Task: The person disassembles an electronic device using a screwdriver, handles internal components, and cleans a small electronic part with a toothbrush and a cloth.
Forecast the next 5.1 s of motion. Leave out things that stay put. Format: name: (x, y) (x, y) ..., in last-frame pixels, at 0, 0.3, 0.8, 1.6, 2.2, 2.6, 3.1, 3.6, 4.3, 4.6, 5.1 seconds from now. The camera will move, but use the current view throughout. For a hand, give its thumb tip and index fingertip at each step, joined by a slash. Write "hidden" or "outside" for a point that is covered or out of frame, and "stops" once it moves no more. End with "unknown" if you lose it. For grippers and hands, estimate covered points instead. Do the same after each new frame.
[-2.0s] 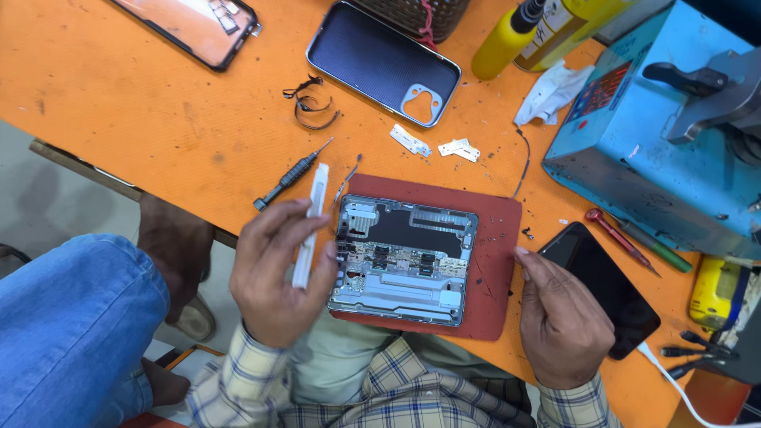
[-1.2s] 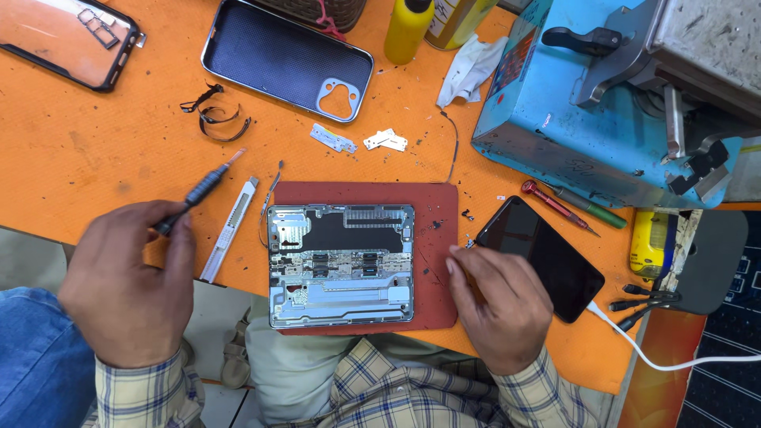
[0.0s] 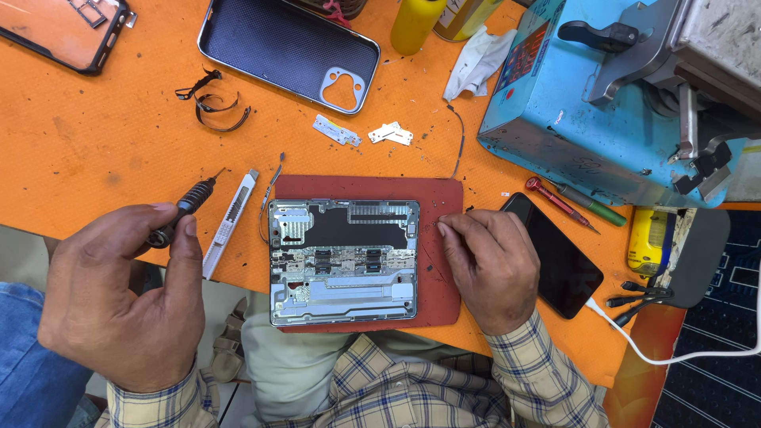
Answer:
black precision screwdriver: (188, 204) (185, 205) (168, 204) hidden hidden hidden hidden hidden (376, 250) (343, 255) (337, 263)
left hand: (180, 226)/(162, 221) (182, 225)/(164, 220) (214, 199)/(141, 168) (401, 292)/(415, 241) (420, 300)/(442, 263) (437, 281)/(436, 249) (436, 293)/(444, 258) (430, 273)/(439, 240) (415, 259)/(393, 222) (374, 260)/(336, 230) (366, 267)/(329, 236)
right hand: (443, 227)/(451, 220) (460, 222)/(465, 217) (490, 270)/(489, 264) (401, 325)/(414, 293) (401, 322)/(413, 290) (400, 323)/(411, 291) (426, 303)/(436, 283) (440, 266)/(451, 248) (426, 257)/(432, 247) (450, 217)/(451, 206) (463, 221)/(464, 206)

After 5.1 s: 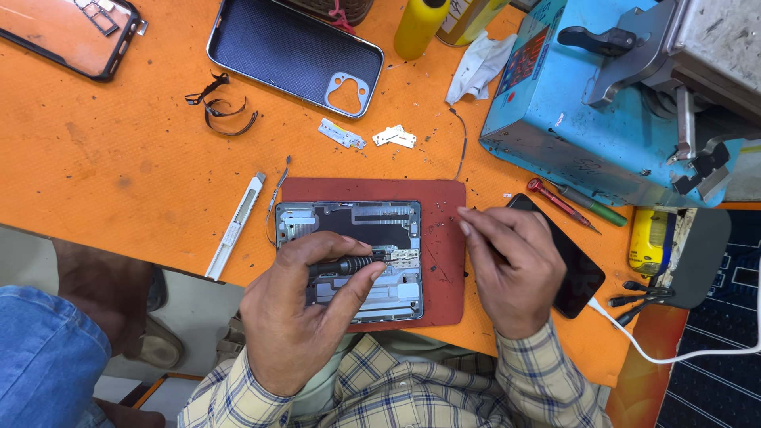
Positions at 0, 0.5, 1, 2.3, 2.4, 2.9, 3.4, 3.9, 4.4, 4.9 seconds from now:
black precision screwdriver: (346, 265) (387, 266) hidden hidden hidden hidden hidden hidden (377, 273) (355, 271)
left hand: (374, 269)/(338, 238) (408, 277)/(393, 241) (414, 297)/(421, 251) (435, 295)/(447, 259) (433, 298)/(444, 261) (432, 305)/(441, 274) (427, 303)/(440, 260) (416, 296)/(425, 242) (404, 286)/(373, 247) (379, 278)/(345, 246)
right hand: (468, 224)/(469, 209) (401, 325)/(412, 292) (403, 325)/(412, 296) (405, 327)/(414, 299) (405, 326)/(413, 297) (404, 327)/(415, 297) (405, 325)/(416, 298) (402, 328)/(416, 299) (427, 290)/(438, 273) (462, 229)/(463, 216)

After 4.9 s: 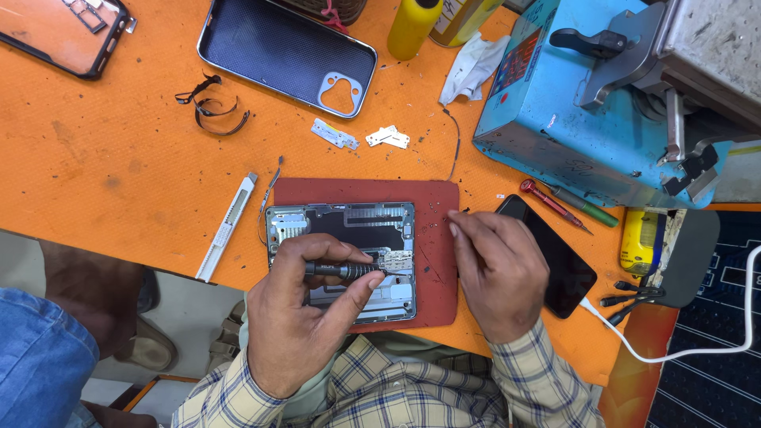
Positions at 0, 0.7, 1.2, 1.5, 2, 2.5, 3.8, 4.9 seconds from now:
black precision screwdriver: (347, 271) (352, 272) (376, 263) (400, 264) hidden hidden hidden hidden
left hand: (372, 278)/(337, 245) (378, 282)/(344, 251) (398, 273)/(373, 241) (412, 275)/(401, 244) (417, 318)/(442, 273) (428, 308)/(437, 271) (439, 301)/(452, 271) (423, 300)/(441, 253)
right hand: (456, 229)/(457, 215) (459, 229)/(459, 210) (456, 278)/(459, 261) (399, 330)/(416, 290) (406, 322)/(419, 290) (405, 325)/(422, 291) (406, 319)/(418, 289) (405, 325)/(415, 289)

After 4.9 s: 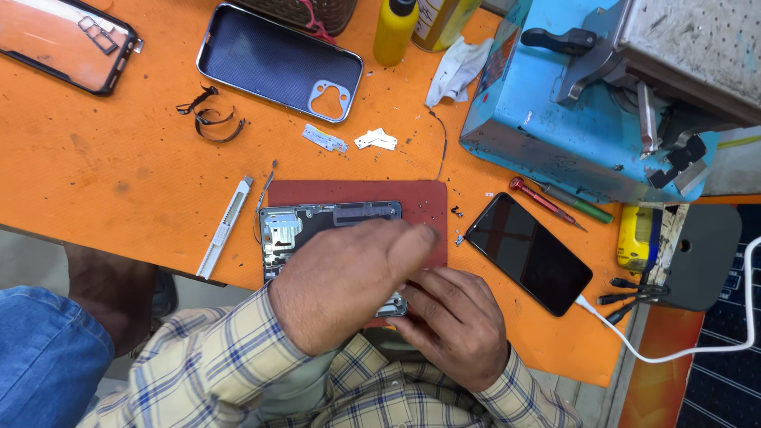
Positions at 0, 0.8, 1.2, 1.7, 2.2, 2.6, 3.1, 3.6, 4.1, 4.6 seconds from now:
black precision screwdriver: hidden (339, 247) (279, 270) (298, 275) (327, 273) hidden hidden hidden hidden hidden
left hand: (406, 290)/(421, 244) (365, 255)/(334, 226) (301, 270)/(259, 251) (318, 277)/(281, 261) (341, 289)/(334, 257) (335, 297)/(346, 250) (343, 291)/(347, 258) (343, 287)/(348, 256) stops
right hand: (396, 319)/(404, 284) (435, 244)/(438, 233) (440, 227)/(440, 212) (440, 227)/(440, 210) (444, 251)/(451, 238) (390, 280)/(403, 243) stops

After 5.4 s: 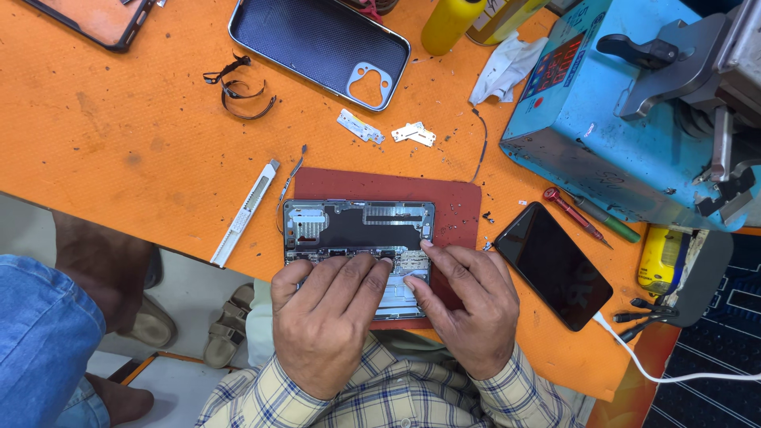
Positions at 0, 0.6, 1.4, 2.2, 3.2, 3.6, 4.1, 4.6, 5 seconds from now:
black precision screwdriver: hidden (325, 270) (339, 290) (365, 295) (371, 294) (375, 288) hidden hidden hidden
left hand: (374, 293)/(380, 257) (352, 282)/(359, 252) (347, 301)/(329, 285) (376, 303)/(343, 287) (385, 297)/(353, 290) (386, 295)/(364, 288) (399, 312)/(403, 276) (424, 314)/(430, 287) (431, 317)/(432, 289)
right hand: (411, 283)/(430, 245) (412, 283)/(430, 246) (413, 292)/(403, 265) (411, 290)/(421, 278) (411, 289)/(425, 279) (414, 290)/(422, 278) (414, 291)/(423, 276) (415, 308)/(427, 287) (420, 294)/(428, 286)

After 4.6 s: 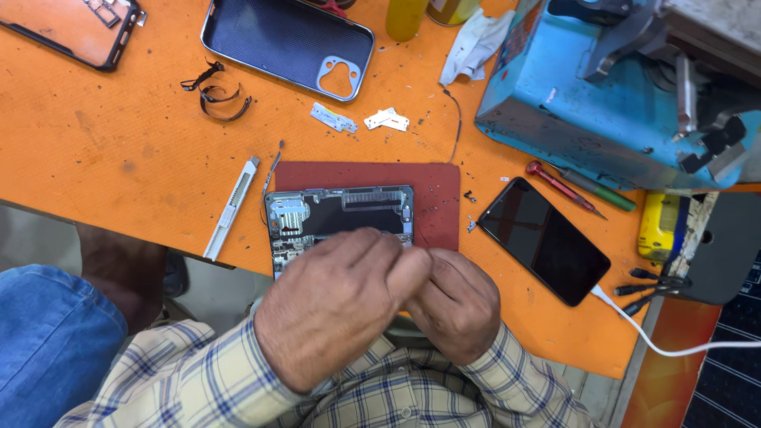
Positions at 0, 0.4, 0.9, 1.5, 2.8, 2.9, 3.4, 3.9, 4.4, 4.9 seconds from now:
black precision screwdriver: hidden hidden hidden hidden (340, 259) (336, 260) (313, 260) (317, 254) (335, 255) hidden
left hand: (399, 294)/(400, 266) (406, 296)/(402, 268) (406, 295)/(414, 265) (400, 286)/(410, 248) (362, 263)/(336, 239) (361, 263)/(335, 241) (323, 266)/(294, 258) (326, 262)/(316, 234) (353, 269)/(357, 241) (359, 269)/(363, 235)
right hand: (401, 293)/(409, 271) (404, 279)/(409, 270) (399, 284)/(408, 271) (402, 283)/(415, 274) (405, 279)/(411, 265) (410, 276)/(415, 265) (449, 229)/(452, 215) (451, 227)/(456, 211) (404, 283)/(422, 248) (399, 281)/(412, 237)

